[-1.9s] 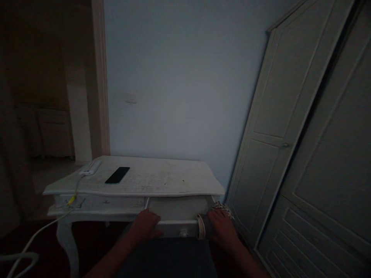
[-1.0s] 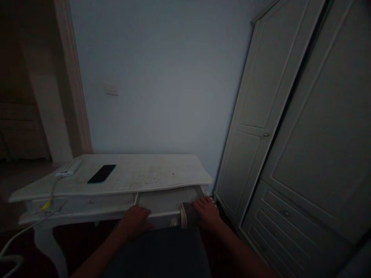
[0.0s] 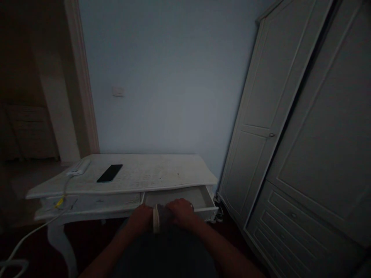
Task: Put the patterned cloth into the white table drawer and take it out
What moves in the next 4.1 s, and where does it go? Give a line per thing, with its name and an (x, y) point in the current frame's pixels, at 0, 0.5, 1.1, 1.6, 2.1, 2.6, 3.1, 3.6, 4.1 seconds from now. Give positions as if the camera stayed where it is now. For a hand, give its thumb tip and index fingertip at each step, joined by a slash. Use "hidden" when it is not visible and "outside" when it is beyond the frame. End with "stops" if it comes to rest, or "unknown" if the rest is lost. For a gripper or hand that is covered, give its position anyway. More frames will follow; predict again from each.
grey-brown patterned cloth: (166, 217) (198, 213) (198, 211) (205, 210) (198, 212) (192, 211) (158, 216) (160, 214) (150, 220)
left hand: (153, 220)/(153, 220) (156, 224)/(155, 216) (156, 223)/(154, 216) (156, 224)/(154, 216) (156, 223)/(154, 216) (157, 223)/(156, 215) (139, 223)/(139, 213) (154, 237)/(159, 202) (173, 222)/(180, 200)
right hand: (168, 224)/(168, 210) (201, 222)/(197, 206) (205, 218)/(197, 206) (206, 217)/(201, 205) (199, 221)/(189, 202) (191, 216)/(192, 206) (156, 229)/(160, 212) (151, 233)/(150, 208) (184, 216)/(192, 212)

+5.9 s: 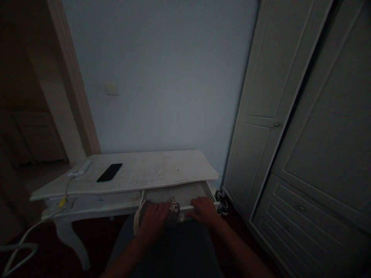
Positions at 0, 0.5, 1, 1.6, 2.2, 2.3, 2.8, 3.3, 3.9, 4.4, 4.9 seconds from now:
grey-brown patterned cloth: (157, 214) (179, 211) (199, 209) (202, 210) (150, 215) (153, 216) (166, 213) (199, 209) (200, 213) (202, 210) (170, 212)
left hand: (160, 220)/(169, 207) (187, 223)/(182, 208) (210, 210)/(212, 199) (202, 211)/(206, 199) (153, 224)/(162, 205) (159, 220)/(168, 205) (169, 217)/(172, 210) (211, 211)/(214, 200) (209, 213)/(211, 203) (218, 210)/(215, 196) (180, 202)/(181, 197)
right hand: (188, 216)/(193, 207) (215, 206)/(215, 201) (221, 211)/(216, 204) (218, 210)/(218, 210) (215, 210)/(220, 211) (215, 210)/(219, 210) (215, 210)/(218, 211) (221, 213)/(219, 212) (220, 212)/(218, 210) (221, 211)/(217, 211) (212, 212)/(216, 211)

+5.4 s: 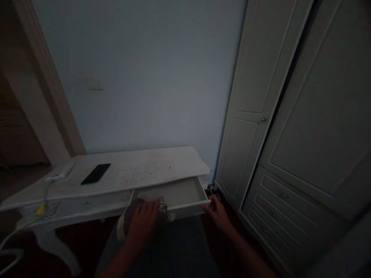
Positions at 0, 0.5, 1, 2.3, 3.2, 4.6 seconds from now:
grey-brown patterned cloth: (141, 215) (149, 212) (140, 212) (132, 212) (154, 211) (166, 209)
left hand: (151, 216)/(159, 201) (154, 214)/(165, 203) (146, 221)/(154, 205) (133, 221)/(149, 203) (162, 215)/(167, 205) (171, 221)/(179, 208)

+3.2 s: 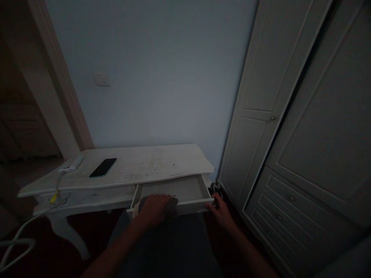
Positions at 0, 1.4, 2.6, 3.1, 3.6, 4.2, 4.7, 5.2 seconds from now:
grey-brown patterned cloth: (158, 207) (169, 205) (170, 206) (187, 205) (171, 202) (142, 207) (157, 206) (190, 202)
left hand: (165, 211)/(170, 202) (174, 217)/(182, 205) (183, 204)/(179, 199) (199, 204)/(200, 194) (172, 207)/(172, 203) (145, 218)/(155, 199) (167, 215)/(168, 203) (206, 205)/(205, 199)

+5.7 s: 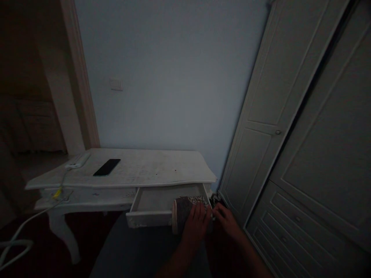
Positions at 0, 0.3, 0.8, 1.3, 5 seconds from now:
grey-brown patterned cloth: (190, 212) (172, 211) (140, 215) (139, 215) (184, 229)
left hand: (206, 219)/(210, 207) (177, 216)/(182, 207) (151, 232)/(157, 213) (144, 221)/(154, 206) unknown
right hand: (212, 210)/(215, 215) (213, 209)/(215, 216) (212, 209)/(214, 215) (212, 209)/(215, 215) (197, 233)/(192, 215)

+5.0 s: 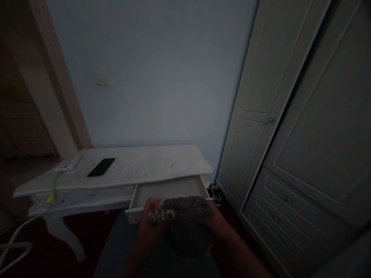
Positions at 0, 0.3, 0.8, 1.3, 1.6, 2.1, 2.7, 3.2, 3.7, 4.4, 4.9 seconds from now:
grey-brown patterned cloth: (183, 221) (185, 224) (170, 229) (174, 231) (172, 224) (194, 207) (195, 208) (194, 207) (188, 208) (195, 206) (189, 207)
right hand: (196, 223)/(190, 206) (198, 221)/(192, 203) (191, 246)/(184, 226) (191, 212)/(188, 203) (188, 203)/(186, 195) (186, 223)/(183, 197) (192, 228)/(185, 213) (192, 228)/(186, 212) (188, 220)/(177, 196) (193, 207)/(187, 198) (189, 215)/(181, 198)

